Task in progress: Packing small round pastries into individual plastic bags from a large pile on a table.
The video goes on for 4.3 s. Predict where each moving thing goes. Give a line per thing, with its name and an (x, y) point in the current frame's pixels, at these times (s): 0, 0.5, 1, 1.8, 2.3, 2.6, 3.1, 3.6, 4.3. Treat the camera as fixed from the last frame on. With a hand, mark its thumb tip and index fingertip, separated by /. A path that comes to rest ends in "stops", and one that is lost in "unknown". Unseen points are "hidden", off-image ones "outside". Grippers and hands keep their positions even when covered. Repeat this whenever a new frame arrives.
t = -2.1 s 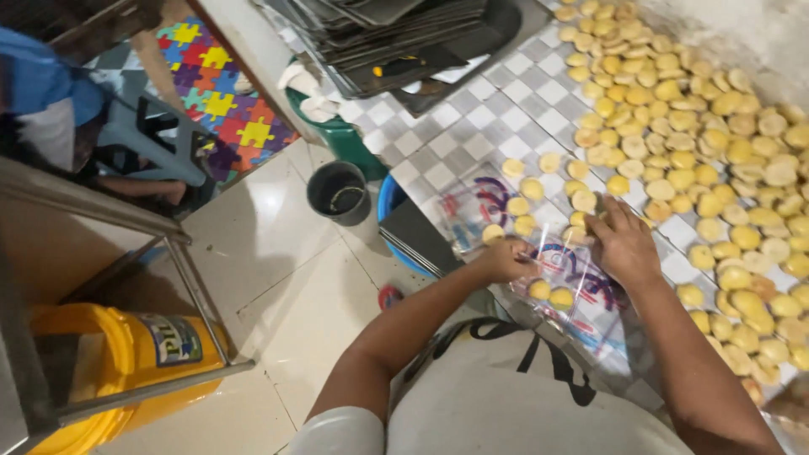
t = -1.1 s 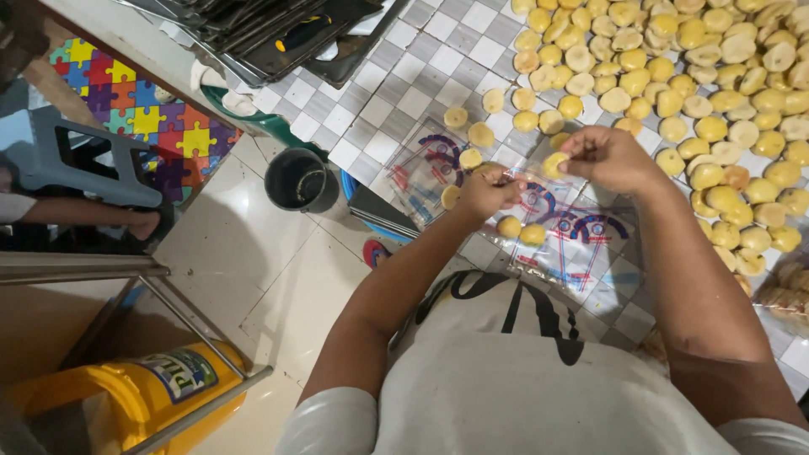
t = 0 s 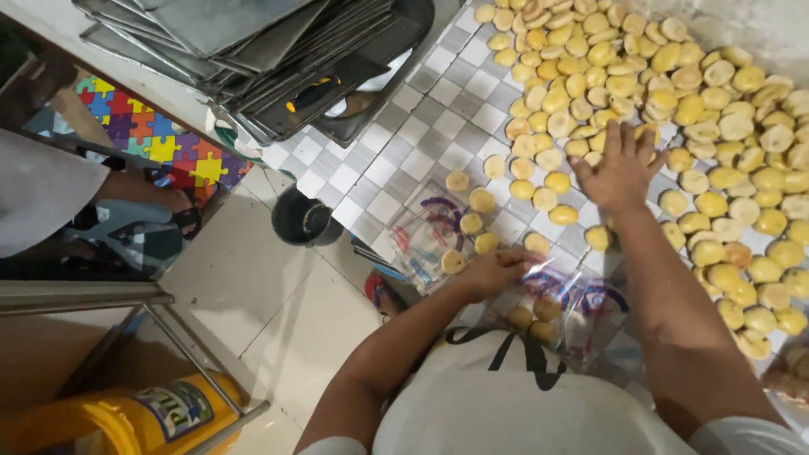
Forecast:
clear printed plastic bag: (541, 301) (541, 291) (542, 298) (538, 299) (536, 298) (563, 271) (574, 260) (573, 240) (573, 243)
round yellow pastry: (546, 307) (547, 301) (550, 310) (546, 302) (540, 302) (571, 276) (585, 266) hidden hidden
round yellow pastry: hidden hidden hidden (569, 265) (512, 292) (532, 272) (545, 267) hidden hidden
left hand: (525, 261)/(536, 257) (530, 259)/(539, 252) (533, 277)/(539, 255) (526, 265)/(528, 263) (537, 270)/(542, 260) (554, 244)/(560, 228) (564, 270)/(559, 258) (559, 250)/(556, 242) (559, 254)/(558, 243)
right hand: (573, 163)/(613, 123) (496, 175)/(504, 141) (544, 241)/(547, 204) (581, 269)/(567, 264) (584, 299)/(591, 231) (548, 299)/(559, 273) (565, 293)/(582, 263) (562, 282)/(585, 230) (580, 286)/(579, 234)

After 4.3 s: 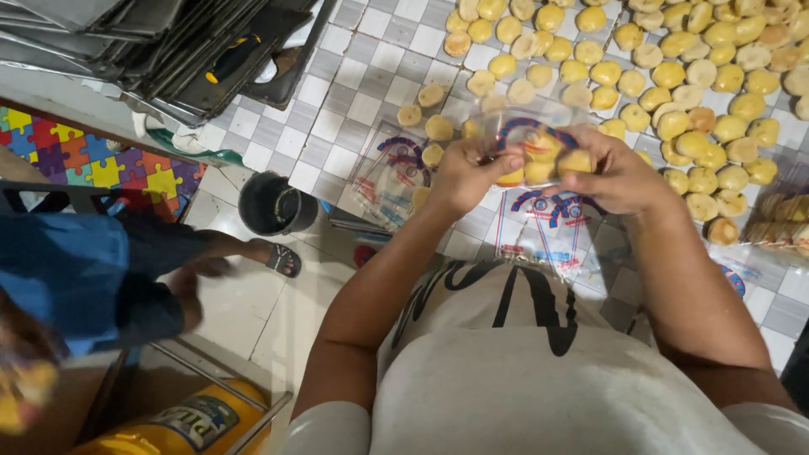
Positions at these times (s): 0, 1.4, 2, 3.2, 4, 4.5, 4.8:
clear printed plastic bag: (533, 144) (529, 193) (530, 213) (530, 198) (533, 202) (532, 210) (533, 210)
left hand: (522, 160)/(519, 150) (512, 200)/(508, 194) (514, 211)/(511, 203) (516, 200)/(513, 193) (514, 207)/(514, 204) stops
right hand: (548, 185)/(538, 133) (581, 131)/(573, 109) (520, 105)/(515, 83) (482, 22)/outside (466, 103)/(461, 66) (517, 122)/(516, 94) (556, 102)/(575, 60)

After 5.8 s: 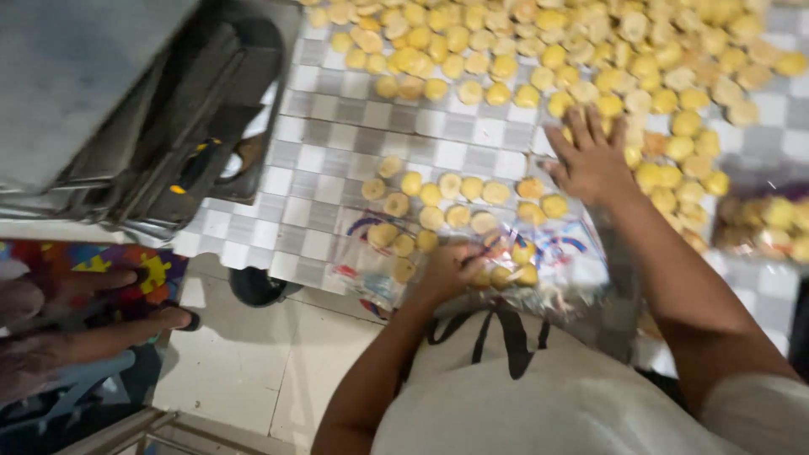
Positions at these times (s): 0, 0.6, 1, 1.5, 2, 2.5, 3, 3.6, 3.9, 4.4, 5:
clear printed plastic bag: (511, 257) (510, 264) (508, 264) (510, 261) (510, 259) (512, 257) (513, 255) (511, 266) (509, 269) (507, 274) (503, 281)
round yellow pastry: hidden hidden hidden hidden hidden hidden hidden hidden hidden (565, 227) (505, 245)
right hand: (544, 163)/(549, 126) (582, 150)/(597, 127) (607, 129)/(616, 89) (620, 104)/(650, 58) (709, 60)/(774, 22) (781, 44)/outside (636, 145)/(657, 86) (577, 202)/(572, 182) (594, 207)/(594, 214) (561, 244)/(577, 233) (509, 247)/(501, 242)

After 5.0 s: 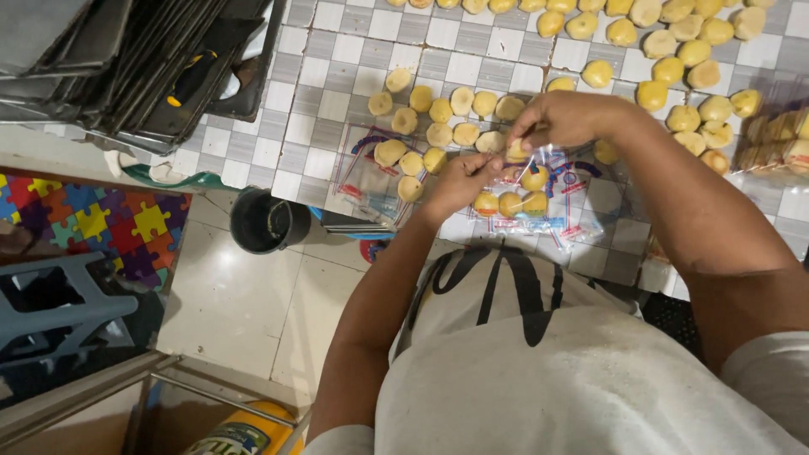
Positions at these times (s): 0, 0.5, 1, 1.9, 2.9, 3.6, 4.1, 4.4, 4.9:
clear printed plastic bag: (514, 185) (509, 193) (508, 209) (508, 205) (503, 204) (495, 198) (494, 178) (528, 196) (625, 253)
round yellow pastry: (517, 150) (508, 156) (507, 205) (505, 197) (503, 198) (496, 202) (494, 175) (530, 195) hidden
round yellow pastry: hidden hidden (514, 126) (518, 161) (482, 186) (472, 204) (470, 174) (501, 191) hidden
left hand: (499, 164)/(500, 163) (499, 189)/(512, 173) (492, 201)/(500, 177) (492, 207)/(491, 177) (493, 208)/(503, 158) (481, 189)/(479, 174) (489, 156)/(475, 138) (507, 176)/(499, 182) (617, 222)/(610, 217)
right hand: (522, 151)/(513, 148) (515, 147)/(506, 148) (526, 171)/(506, 175) (522, 161)/(505, 155) (505, 193)/(507, 180) (508, 193)/(507, 171) (504, 155)/(505, 169) (549, 174)/(544, 189) (665, 227)/(667, 216)

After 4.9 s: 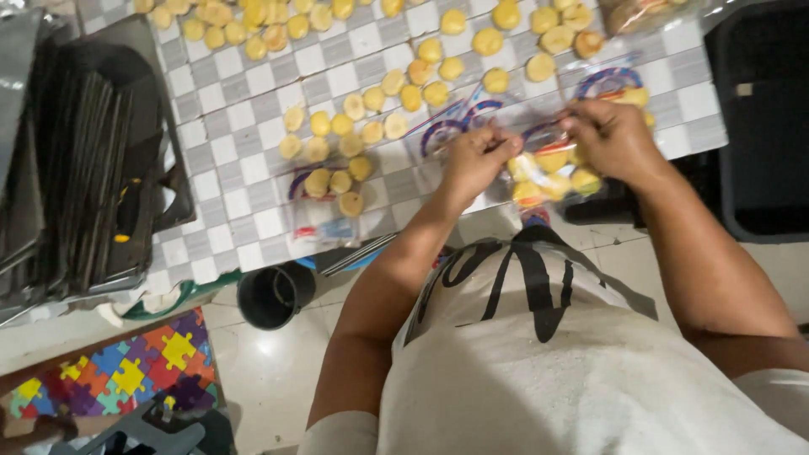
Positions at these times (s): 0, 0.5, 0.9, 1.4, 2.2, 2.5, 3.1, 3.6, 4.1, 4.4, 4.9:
clear printed plastic bag: (551, 162) (611, 103) (607, 112) (617, 107) (663, 84) (670, 77) (665, 87) stops
clear printed plastic bag: (440, 154) (440, 154) (440, 154) (440, 154) (440, 154) (440, 154) (440, 154) (445, 173) (445, 177) (428, 176) (435, 147)
round yellow pastry: (496, 81) (496, 81) (496, 81) (496, 81) (496, 81) (496, 81) (496, 81) (495, 84) (463, 159) (474, 140) (466, 154)
left hand: (519, 141)/(515, 140) (586, 81)/(572, 101) (597, 93)/(583, 90) (602, 83)/(596, 72) (629, 74)/(621, 57) (549, 85)/(544, 71) (434, 154)/(393, 119) (431, 171)/(398, 129) (411, 145)/(419, 155) (398, 149)/(397, 147) (404, 136)/(392, 117)
right hand: (564, 123)/(561, 113) (643, 52)/(643, 66) (635, 64)/(646, 49) (645, 69)/(647, 66) (653, 115)/(650, 69) (639, 123)/(638, 78) (555, 100)/(545, 72) (496, 93)/(497, 65) (459, 174)/(446, 147) (477, 141)/(463, 126) (471, 156)/(460, 136)

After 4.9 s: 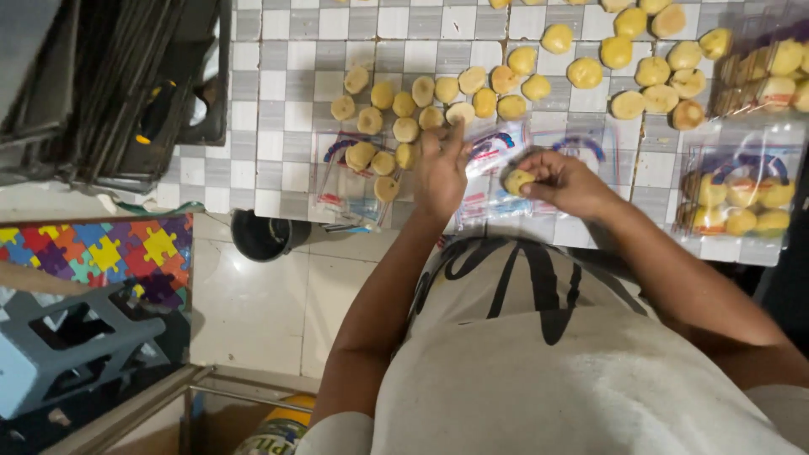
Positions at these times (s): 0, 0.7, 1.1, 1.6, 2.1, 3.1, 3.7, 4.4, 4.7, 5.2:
clear printed plastic bag: (490, 164) (498, 179) (488, 193) (488, 192) (487, 195) (483, 185) (468, 135) (482, 124) (481, 126) (475, 97)
round yellow pastry: (518, 182) (532, 141) (498, 163) (502, 190) (504, 190) (494, 197) hidden hidden hidden hidden
round yellow pastry: (511, 107) (511, 107) (511, 107) (509, 108) (490, 154) (475, 212) hidden hidden hidden hidden
round yellow pastry: (484, 102) (484, 102) (484, 102) (484, 102) (484, 102) (472, 190) hidden hidden hidden hidden
left hand: (466, 147)/(462, 123) (493, 155)/(486, 145) (481, 152)/(490, 154) (467, 156)/(485, 152) (458, 150)/(474, 146) (442, 145)/(456, 139) (452, 167)/(439, 116) (478, 162)/(461, 131) (467, 149)/(465, 148) (454, 140)/(454, 140)
right hand: (525, 190)/(521, 165) (531, 161)/(537, 127) (503, 176)/(505, 163) (513, 115)/(527, 105) (497, 161)/(485, 145) (459, 156)/(449, 139) (488, 169)/(476, 128) (482, 141)/(494, 147) (485, 144)/(497, 145) (469, 158)/(470, 134)

